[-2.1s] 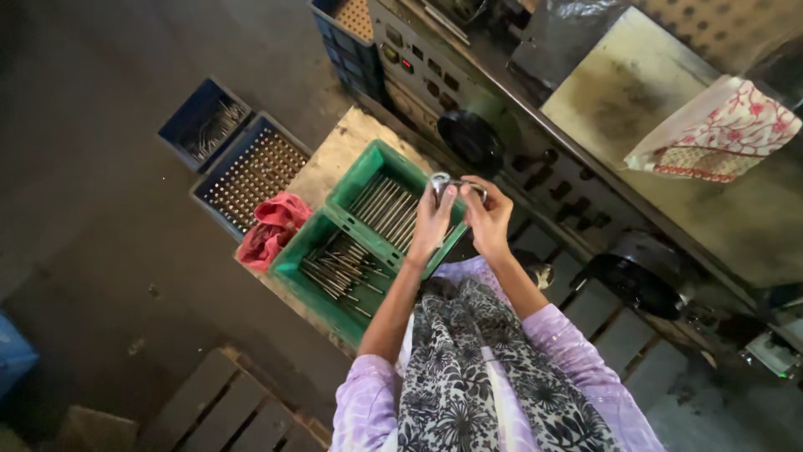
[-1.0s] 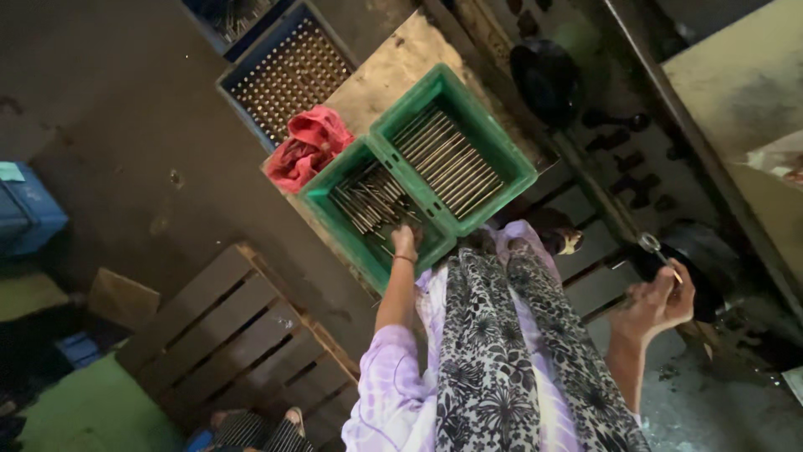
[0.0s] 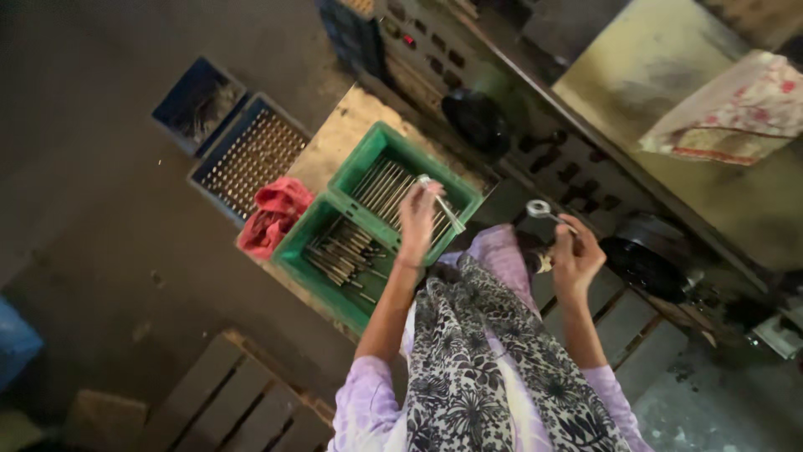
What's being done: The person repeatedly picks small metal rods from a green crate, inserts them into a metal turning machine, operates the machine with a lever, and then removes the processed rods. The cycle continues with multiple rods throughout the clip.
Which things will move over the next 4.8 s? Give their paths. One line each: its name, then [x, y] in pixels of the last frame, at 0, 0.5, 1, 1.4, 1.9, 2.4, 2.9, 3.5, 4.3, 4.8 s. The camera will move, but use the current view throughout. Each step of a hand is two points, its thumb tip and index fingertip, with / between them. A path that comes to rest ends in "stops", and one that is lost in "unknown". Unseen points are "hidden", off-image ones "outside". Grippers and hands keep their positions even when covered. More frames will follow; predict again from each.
ring-shaped metal drive clamp: [540, 208] [533, 217] [530, 256] [545, 225] [576, 247] [608, 246] [695, 171] hidden hidden outside
small metal tightening key: [566, 225] [568, 262] [593, 270] [613, 276] [667, 318] [766, 348] outside hidden hidden outside
thin steel rod: [445, 210] [516, 221] [523, 259] [506, 253] [567, 246] [594, 242] [673, 173] outside outside outside
left hand: [431, 190]/[436, 190] [548, 244]/[555, 216] [573, 301]/[583, 276] [619, 264]/[606, 264] [682, 314]/[669, 304] [749, 314]/[733, 305] outside outside outside outside
right hand: [561, 229]/[562, 219] [563, 260]/[571, 251] [587, 269]/[584, 295] [613, 278]/[614, 279] [673, 324]/[667, 314] [753, 372]/[736, 374] outside outside outside outside

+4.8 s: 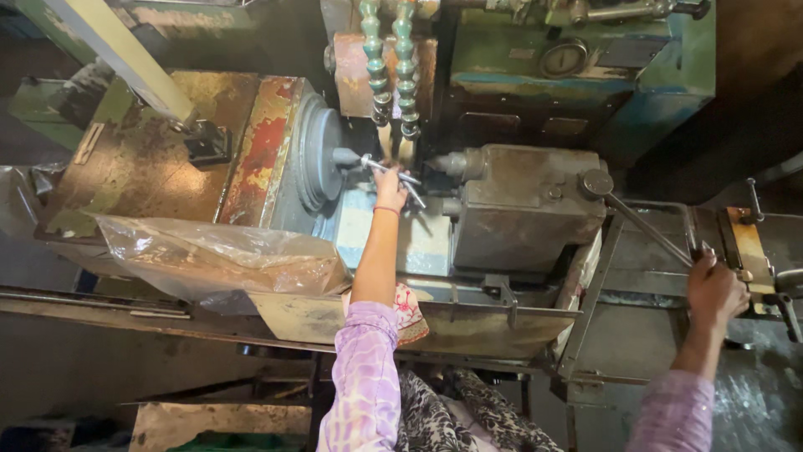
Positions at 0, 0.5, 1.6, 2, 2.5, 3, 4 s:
ring-shaped metal drive clamp: [368, 161] [377, 137] [361, 157] [360, 162] [360, 162] hidden hidden
ring-shaped metal drive clamp: [376, 169] hidden [345, 156] [344, 164] outside outside outside
small metal tightening key: [706, 251] [703, 237] [705, 252] [714, 264] hidden hidden outside
thin steel rod: [393, 172] [406, 150] [389, 158] [389, 162] [389, 162] hidden hidden
thin steel rod: [408, 190] [417, 139] [376, 158] [373, 169] [259, 442] outside outside
long metal lever: [651, 232] [654, 218] [646, 228] [665, 243] [652, 362] hidden hidden
left hand: [400, 156]/[387, 149] [417, 135]/[396, 126] [381, 145]/[358, 141] [377, 145]/[357, 149] [365, 303]/[360, 303] outside outside
right hand: [711, 249]/[707, 266] [721, 232]/[718, 244] [702, 250]/[700, 269] [712, 291]/[702, 296] [576, 441]/[565, 446] outside outside

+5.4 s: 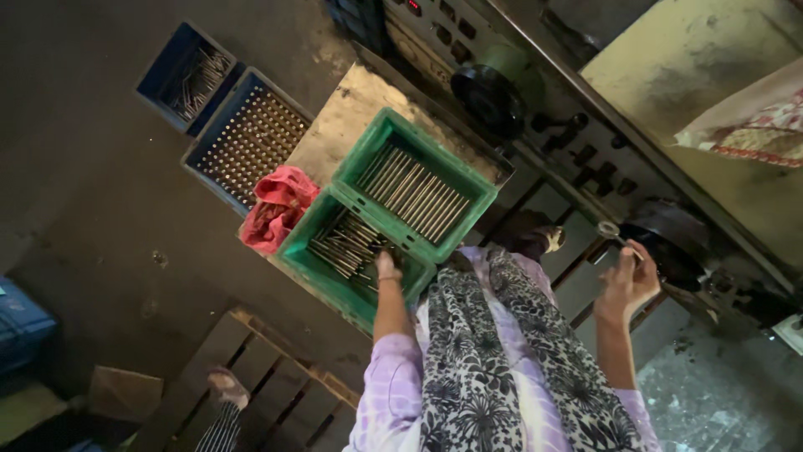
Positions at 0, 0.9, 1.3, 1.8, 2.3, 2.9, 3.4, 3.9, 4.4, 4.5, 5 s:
ring-shaped metal drive clamp: [609, 231] [604, 273] [610, 275] [609, 276] [590, 256] [583, 284] [602, 286] [636, 321] [673, 367] [668, 363] [637, 311]
small metal tightening key: [630, 247] [624, 295] [629, 295] [628, 296] [618, 288] [602, 281] [626, 303] [660, 353] [706, 419] [697, 409] [651, 343]
thin steel rod: hidden hidden hidden [395, 252] [578, 258] [590, 302] [605, 298] [631, 326] [660, 361] [660, 361] [595, 353]
left hand: [381, 233]/[391, 235] [378, 231]/[386, 223] [362, 239]/[370, 234] [417, 242]/[406, 237] [580, 274]/[588, 246] [608, 318]/[605, 295] [644, 309]/[629, 295] [670, 341]/[660, 330] [699, 385]/[683, 374] [703, 384]/[684, 375] [659, 334]/[647, 329]
right hand: [627, 248]/[627, 244] [618, 290]/[620, 283] [624, 297]/[627, 287] [622, 298]/[626, 286] [611, 288]/[612, 272] [625, 279]/[600, 300] [630, 310]/[621, 298] [662, 371]/[635, 358] [698, 441]/[706, 447] [691, 429]/[695, 437] [656, 352]/[643, 370]

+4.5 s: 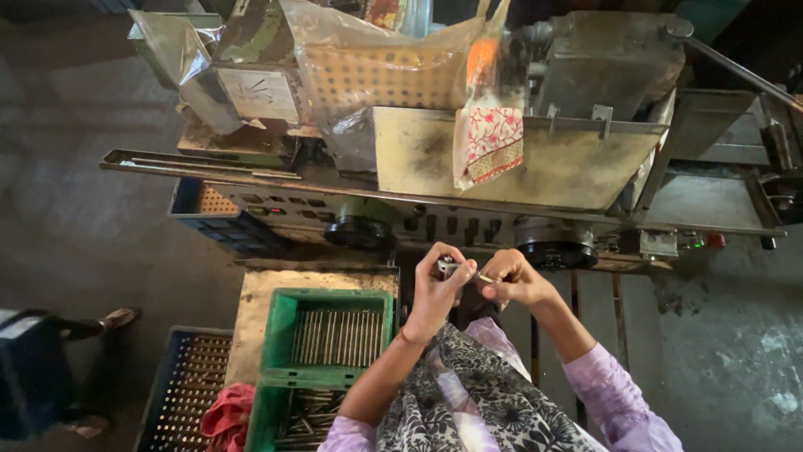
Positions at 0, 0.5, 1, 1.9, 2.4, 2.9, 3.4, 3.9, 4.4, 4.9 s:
ring-shaped metal drive clamp: hidden hidden hidden hidden [454, 31] [454, 31] [454, 31] [454, 31] [461, 26] [472, 14]
ring-shaped metal drive clamp: [448, 265] [443, 255] [446, 249] [477, 219] [506, 129] hidden hidden hidden outside outside
small metal tightening key: [487, 279] [471, 269] [476, 258] [501, 236] [525, 152] hidden hidden hidden hidden hidden
thin steel rod: hidden hidden hidden hidden [477, 36] [477, 36] [477, 36] [477, 36] [482, 40] [496, 28]
thin steel rod: [443, 267] [441, 300] [443, 291] [464, 262] [484, 168] outside outside outside outside outside
long metal lever: [741, 70] [741, 70] [741, 70] [741, 70] [741, 70] [728, 28] [728, 39] [729, 37] [731, 26] [735, 20]
left hand: [472, 261]/[461, 265] [460, 259]/[455, 262] [459, 248]/[454, 253] [486, 219]/[484, 226] [516, 137]/[512, 144] outside outside outside outside outside
right hand: [487, 292]/[509, 299] [474, 272]/[486, 291] [476, 260]/[479, 257] [500, 252]/[500, 257] [520, 159]/[541, 160] outside outside/[791, 7] outside/[792, 7] outside outside

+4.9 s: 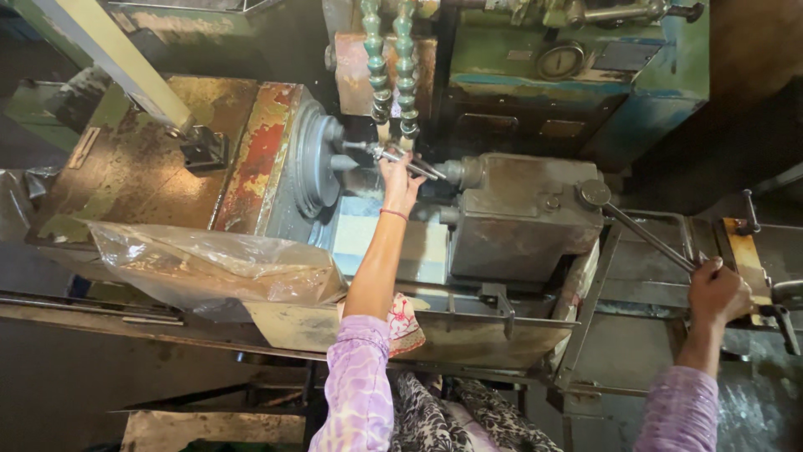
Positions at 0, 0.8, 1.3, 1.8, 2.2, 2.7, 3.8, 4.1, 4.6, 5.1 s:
ring-shaped metal drive clamp: [378, 153] [353, 171] [344, 155] [331, 329] [263, 438] outside outside outside outside outside
ring-shaped metal drive clamp: [375, 149] [358, 164] [335, 194] [300, 240] hidden hidden hidden hidden hidden hidden
thin steel rod: [408, 166] [382, 174] [382, 165] [331, 331] [265, 438] outside hidden hidden hidden hidden
thin steel rod: [414, 161] [386, 168] [366, 198] [336, 245] hidden hidden hidden hidden hidden hidden
long metal lever: [652, 240] [645, 247] [654, 258] stops
left hand: [411, 148]/[395, 142] [378, 158]/[358, 156] [364, 153]/[355, 154] [303, 400]/[298, 401] outside outside outside outside outside outside
right hand: [718, 254]/[713, 267] [698, 263]/[697, 285] [635, 393]/[627, 400] outside outside outside outside outside outside outside

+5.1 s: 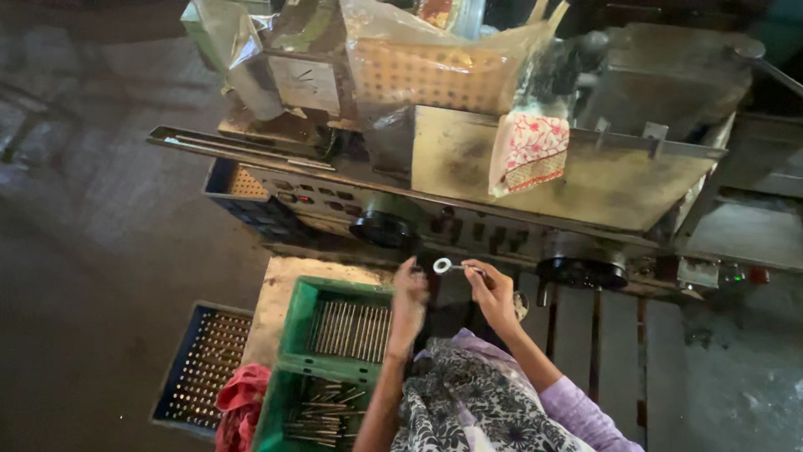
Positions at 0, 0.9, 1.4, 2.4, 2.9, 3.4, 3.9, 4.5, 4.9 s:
ring-shaped metal drive clamp: [443, 266] [474, 296] [464, 269] [481, 268] [473, 272] [379, 321] [319, 351] stops
small metal tightening key: [473, 270] [484, 277] [491, 281] [513, 296] [510, 292] hidden hidden hidden hidden
thin steel rod: [415, 270] [468, 301] [448, 313] [467, 312] [469, 275] [401, 338] [340, 370] stops
left hand: [418, 284]/[415, 274] [482, 304]/[475, 283] [480, 268]/[473, 273] [501, 277]/[494, 277] [498, 276]/[486, 279] [411, 290]/[406, 294] [320, 326]/[324, 333] [328, 327]/[328, 338] [328, 327]/[328, 336]
right hand: [469, 272]/[465, 266] [494, 282]/[492, 295] [491, 284]/[495, 280] [510, 319]/[506, 325] [509, 313]/[507, 322] [502, 319]/[513, 326] [521, 408]/[535, 419] [509, 387]/[521, 387] [519, 377]/[527, 383]

